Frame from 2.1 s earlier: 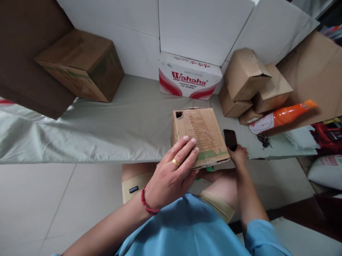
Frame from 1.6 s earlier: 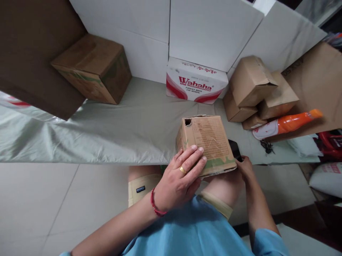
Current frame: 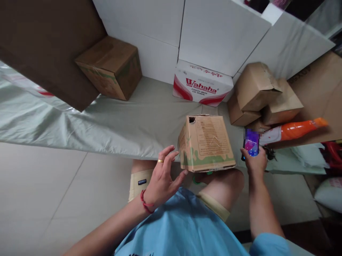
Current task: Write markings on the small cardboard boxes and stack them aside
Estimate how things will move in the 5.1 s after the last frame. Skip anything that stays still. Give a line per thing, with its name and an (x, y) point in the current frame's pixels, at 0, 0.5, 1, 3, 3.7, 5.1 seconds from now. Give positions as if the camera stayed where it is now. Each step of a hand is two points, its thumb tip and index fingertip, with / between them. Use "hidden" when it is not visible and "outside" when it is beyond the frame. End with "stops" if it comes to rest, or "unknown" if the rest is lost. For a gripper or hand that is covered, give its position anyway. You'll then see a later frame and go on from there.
small cardboard box with green print: (207, 143) (207, 143) (209, 142) (222, 145) (216, 135) hidden
black smartphone: (251, 143) (244, 148) (243, 151) stops
right hand: (242, 149)/(256, 148) (236, 152)/(249, 152) (206, 169)/(208, 162) (212, 175)/(248, 166) (224, 172)/(241, 163) unknown

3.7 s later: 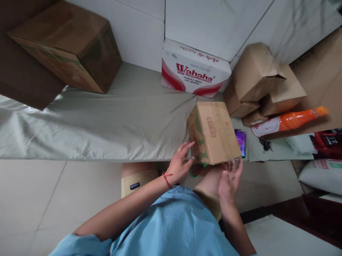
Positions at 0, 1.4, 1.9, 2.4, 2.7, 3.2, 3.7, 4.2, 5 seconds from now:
small cardboard box with green print: (214, 132) hidden hidden (282, 83) stops
coconut-print cardboard box marked 2422: (69, 48) (69, 48) (69, 48) (69, 48) (80, 49) (106, 87) (164, 163) (166, 153) (155, 153)
left hand: (193, 159)/(195, 143) (160, 143)/(162, 142) (123, 169)/(124, 166) (84, 81)/(23, 50) (96, 67)/(10, 16) (106, 105)/(57, 69) (148, 194)/(120, 158) (129, 191)/(113, 153) (67, 180)/(100, 162)

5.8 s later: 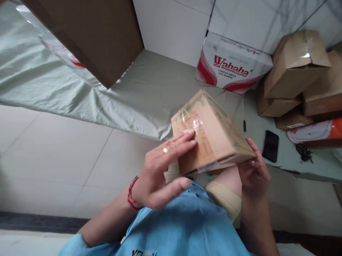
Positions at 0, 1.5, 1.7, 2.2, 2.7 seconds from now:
left hand: (188, 188)/(195, 141) (166, 153)/(180, 128) (170, 148)/(183, 125) (186, 132)/(188, 109) (190, 126)/(185, 116)
right hand: (249, 159)/(248, 141) (249, 146)/(238, 136) (248, 147)/(238, 142) (237, 154)/(230, 152) (264, 150)/(258, 150)

